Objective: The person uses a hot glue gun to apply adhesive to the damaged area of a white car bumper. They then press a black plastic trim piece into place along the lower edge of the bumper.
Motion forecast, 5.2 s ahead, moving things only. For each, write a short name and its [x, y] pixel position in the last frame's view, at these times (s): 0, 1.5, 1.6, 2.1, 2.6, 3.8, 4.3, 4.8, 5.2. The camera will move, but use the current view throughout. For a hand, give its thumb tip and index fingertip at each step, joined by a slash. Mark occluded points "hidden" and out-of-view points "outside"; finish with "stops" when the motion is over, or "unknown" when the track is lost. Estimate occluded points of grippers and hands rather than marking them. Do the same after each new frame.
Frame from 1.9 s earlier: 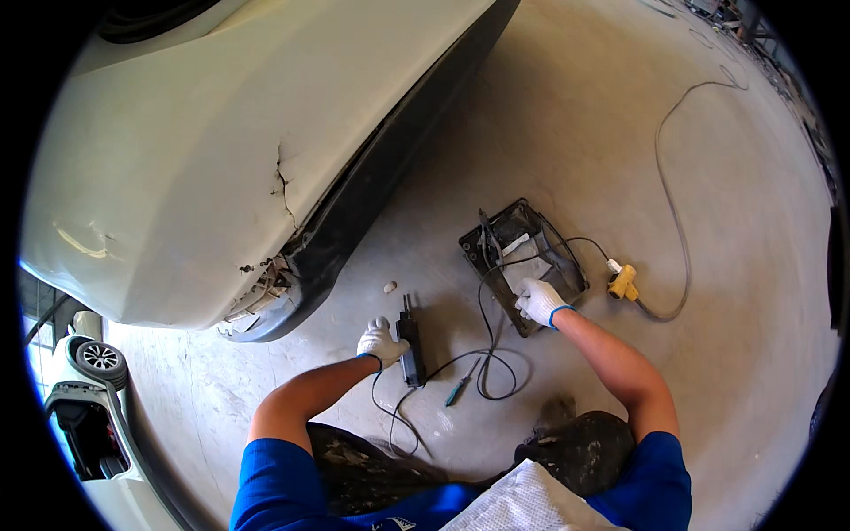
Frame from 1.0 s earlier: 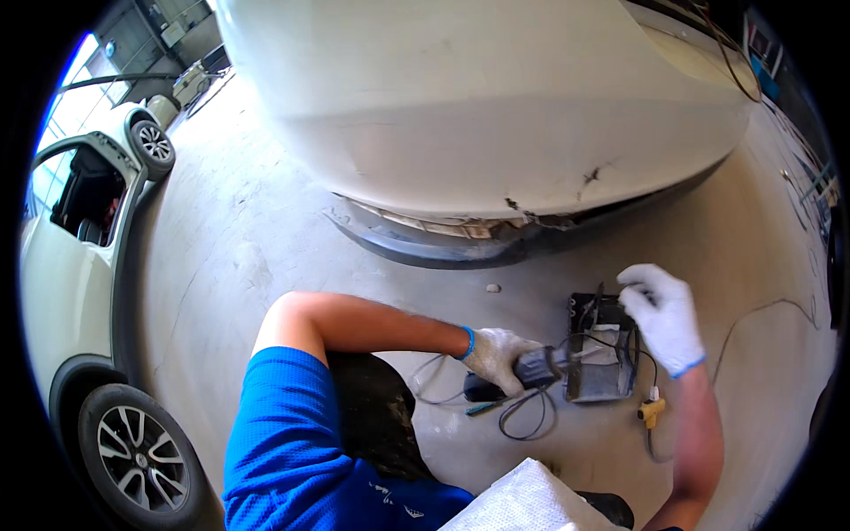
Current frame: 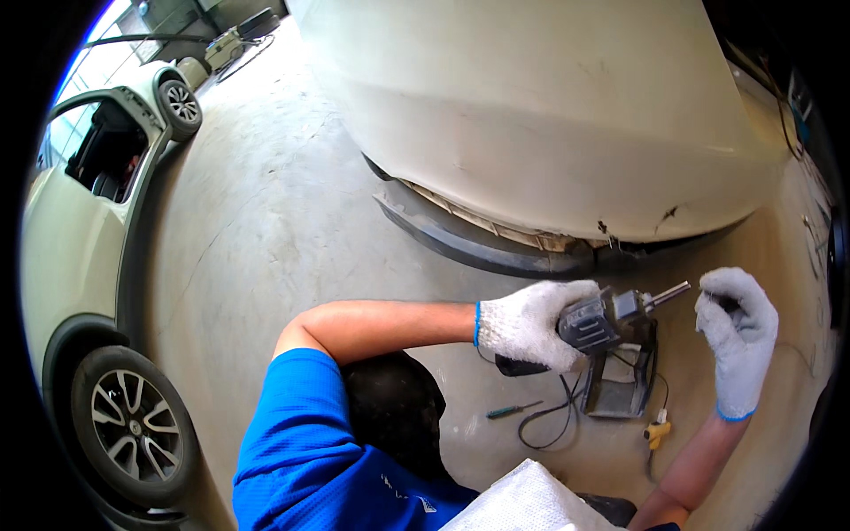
dark gray hot stapler gun: [584, 328] [572, 337] [572, 336] [570, 338] [585, 345] [592, 298] [607, 307] [689, 301] [702, 291]
small wavy metal staple: hidden hidden hidden [687, 300] [689, 314] [688, 212] [700, 246] [786, 214] [790, 211]
left hand: [575, 364]/[590, 321] [549, 383]/[586, 346] [548, 382]/[585, 347] [548, 384]/[585, 348] [563, 386]/[592, 360] [597, 352]/[618, 303] [595, 355]/[601, 269] [530, 175]/[506, 61] [570, 108]/outside
right hand: [701, 310]/[705, 290] [696, 295]/[697, 278] [701, 293]/[704, 276] [693, 307]/[694, 292] [694, 323]/[693, 306] [663, 289]/[682, 215] [562, 340]/[621, 265] [668, 324]/[704, 246] [684, 315]/[710, 241]

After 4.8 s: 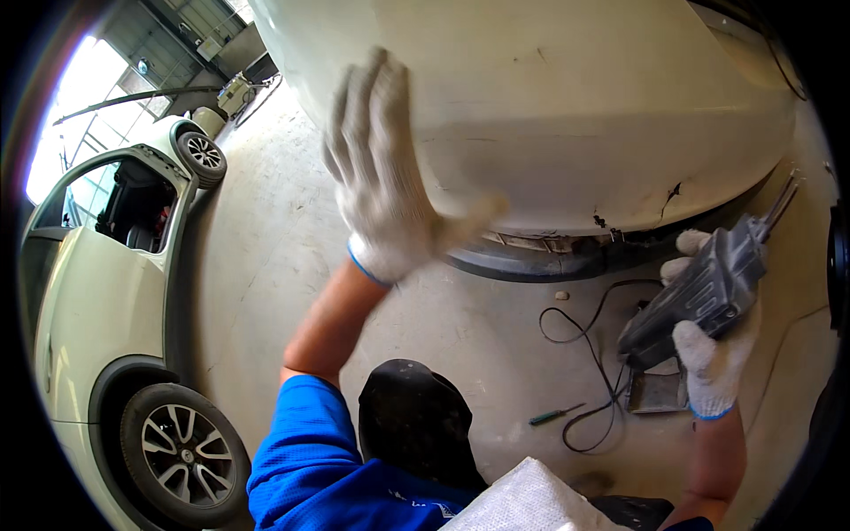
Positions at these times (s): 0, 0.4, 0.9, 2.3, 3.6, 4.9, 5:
dark gray hot stapler gun: [699, 295] [714, 280] [715, 289] [712, 288] [709, 288] [648, 342] [644, 344]
small wavy metal staple: [797, 177] [801, 171] hidden [781, 181] [764, 174] [635, 199] [630, 209]
left hand: [504, 189]/[444, 85] [531, 111]/outside [446, 117]/[354, 21] [549, 236]/[558, 143] [520, 506]/outside [637, 432]/[658, 389] [635, 433]/[657, 391]
right hand: [673, 325]/[713, 229] [692, 313]/[722, 221] [706, 302]/[729, 229] [694, 295]/[723, 231] [684, 299]/[711, 255] [657, 335]/[657, 257] [653, 342]/[651, 267]

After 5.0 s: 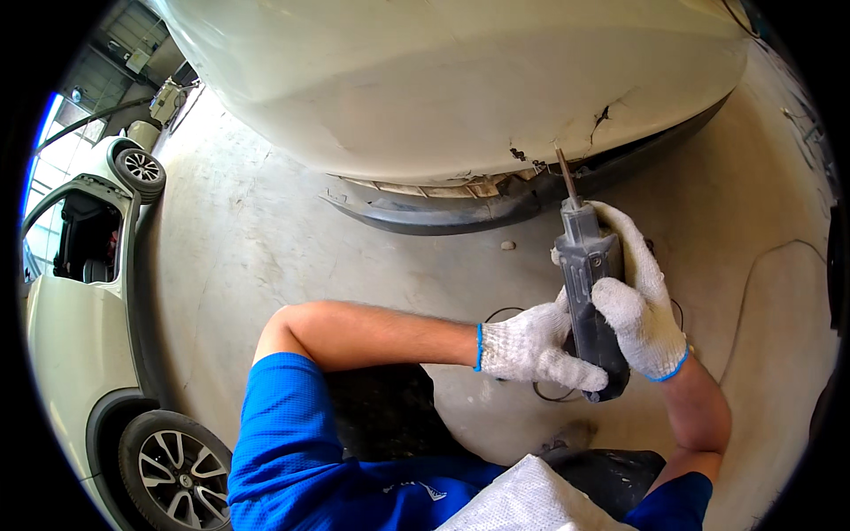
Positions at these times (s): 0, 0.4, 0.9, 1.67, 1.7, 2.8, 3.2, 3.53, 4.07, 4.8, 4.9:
dark gray hot stapler gun: [591, 289] [595, 310] [605, 313] [598, 288] [595, 286] [604, 294] [602, 293] [597, 293] [621, 300] [631, 292] [631, 291]
small wavy metal staple: [556, 146] [552, 163] [552, 160] [514, 140] [511, 139] [525, 139] [523, 141] [521, 141] [538, 134] stops
left hand: [596, 385]/[616, 337] [598, 402]/[622, 357] [603, 398]/[623, 351] [602, 424]/[646, 378] [600, 419]/[643, 379] [576, 411]/[637, 396] [571, 410]/[637, 395] [573, 409]/[630, 392] [568, 416]/[636, 387] [579, 405]/[633, 405] [579, 407]/[633, 404]
right hand: [597, 287]/[588, 205] [601, 295]/[586, 231] [617, 272]/[590, 233] [565, 174]/[570, 218] [561, 173]/[569, 218] [606, 186]/[604, 240] [632, 187]/[603, 239] [628, 179]/[596, 225] unknown

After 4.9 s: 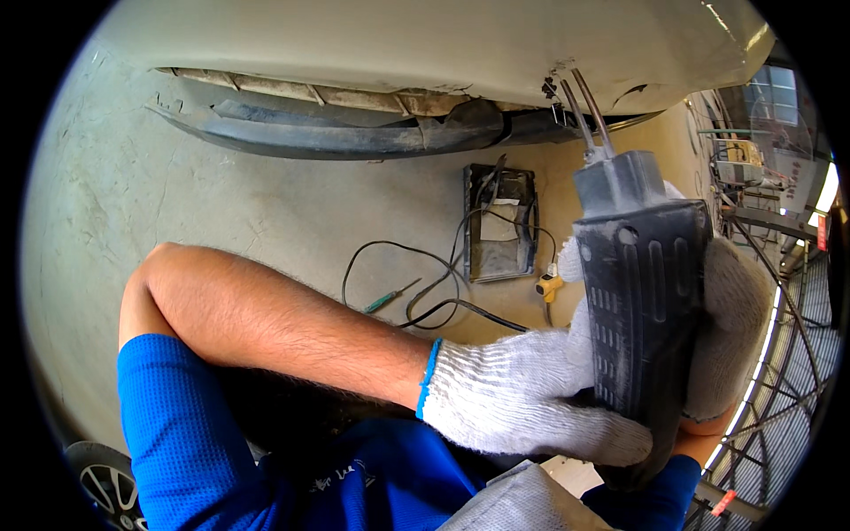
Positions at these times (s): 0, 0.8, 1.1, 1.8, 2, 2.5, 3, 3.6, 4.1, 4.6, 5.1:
dark gray hot stapler gun: [643, 312] [603, 312] [607, 324] [598, 319] [600, 322] [592, 321] [594, 311] [594, 313] [591, 310] [597, 306] [585, 306]
small wavy metal staple: [563, 66] [531, 99] [558, 108] [571, 92] [577, 88] [561, 80] [547, 74] [537, 77] [529, 82] [533, 90] [529, 81]
left hand: [626, 453]/[631, 417] [608, 397]/[607, 375] [620, 398]/[613, 351] [607, 374]/[597, 326] [613, 377]/[602, 325] [604, 379]/[596, 319] [612, 369]/[600, 312] [619, 367]/[606, 318] [616, 364]/[607, 335] [625, 358]/[619, 317] [605, 343]/[596, 296]

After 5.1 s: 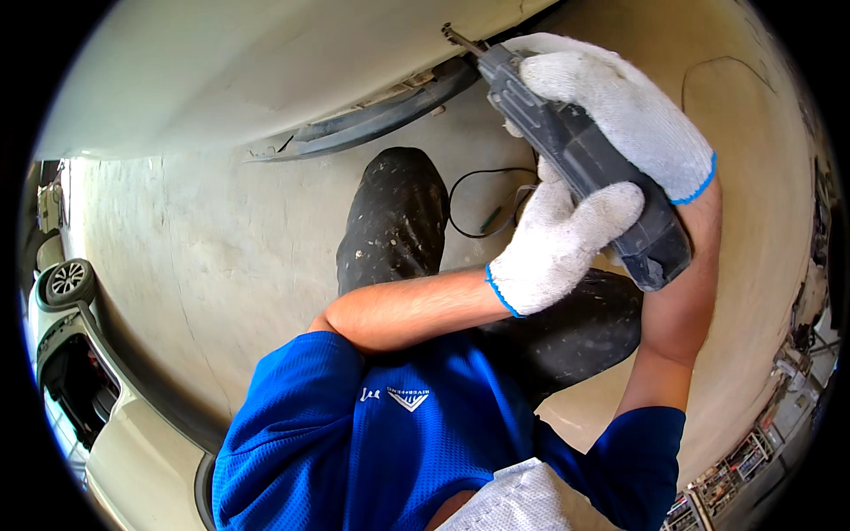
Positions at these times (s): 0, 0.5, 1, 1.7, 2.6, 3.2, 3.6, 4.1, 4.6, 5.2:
dark gray hot stapler gun: [587, 163] [579, 162] [575, 158] [576, 175] [578, 171] [581, 172] [578, 183] [579, 189] [581, 181] [578, 177]
small wavy metal staple: [446, 28] [442, 31] [450, 30] [459, 29] [459, 29] [471, 31] [468, 37] [474, 43] [467, 36] [474, 33]
left hand: [621, 193]/[616, 154] [607, 187]/[604, 153] [606, 189]/[623, 191] [612, 218]/[617, 193] [618, 209]/[625, 203] [389, 116]/[450, 57] [386, 98]/[448, 43] [384, 102]/[448, 50] [384, 95]/[444, 46] [408, 100]/[440, 51]
right hand: [540, 80]/[511, 68] [519, 67]/[499, 75] [483, 33]/[499, 28] [475, 34]/[505, 28] [582, 269]/[651, 184] [595, 253]/[647, 184] [591, 262]/[643, 195] [597, 273]/[645, 203] [596, 262]/[644, 193] [601, 259]/[648, 191]

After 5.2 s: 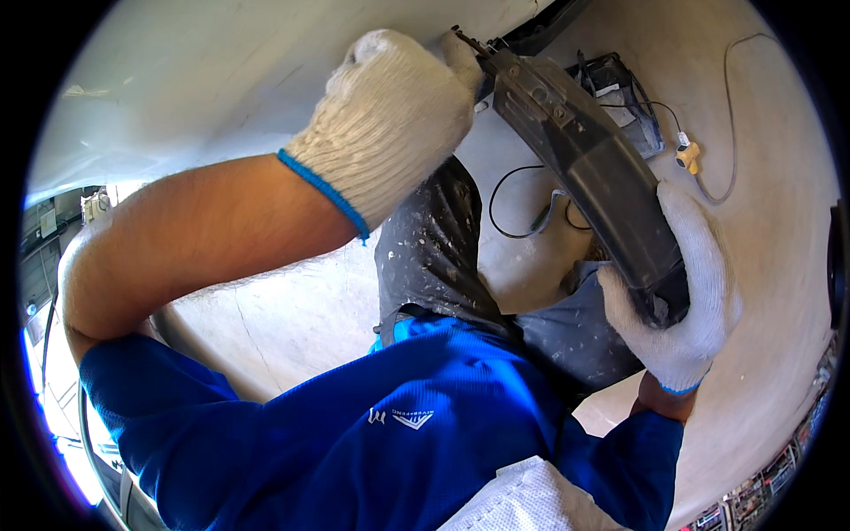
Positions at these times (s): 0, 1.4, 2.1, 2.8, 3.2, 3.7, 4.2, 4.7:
dark gray hot stapler gun: [588, 173] [638, 218] [611, 212] stops
left hand: [412, 105]/[436, 51] [395, 104]/[437, 61] [429, 60]/[449, 34] [419, 15]/outside outside outside outside [421, 1]/outside
right hand: [622, 264]/[665, 186] [666, 294]/[698, 221] [628, 234]/[634, 210] [618, 231]/[626, 209] stops

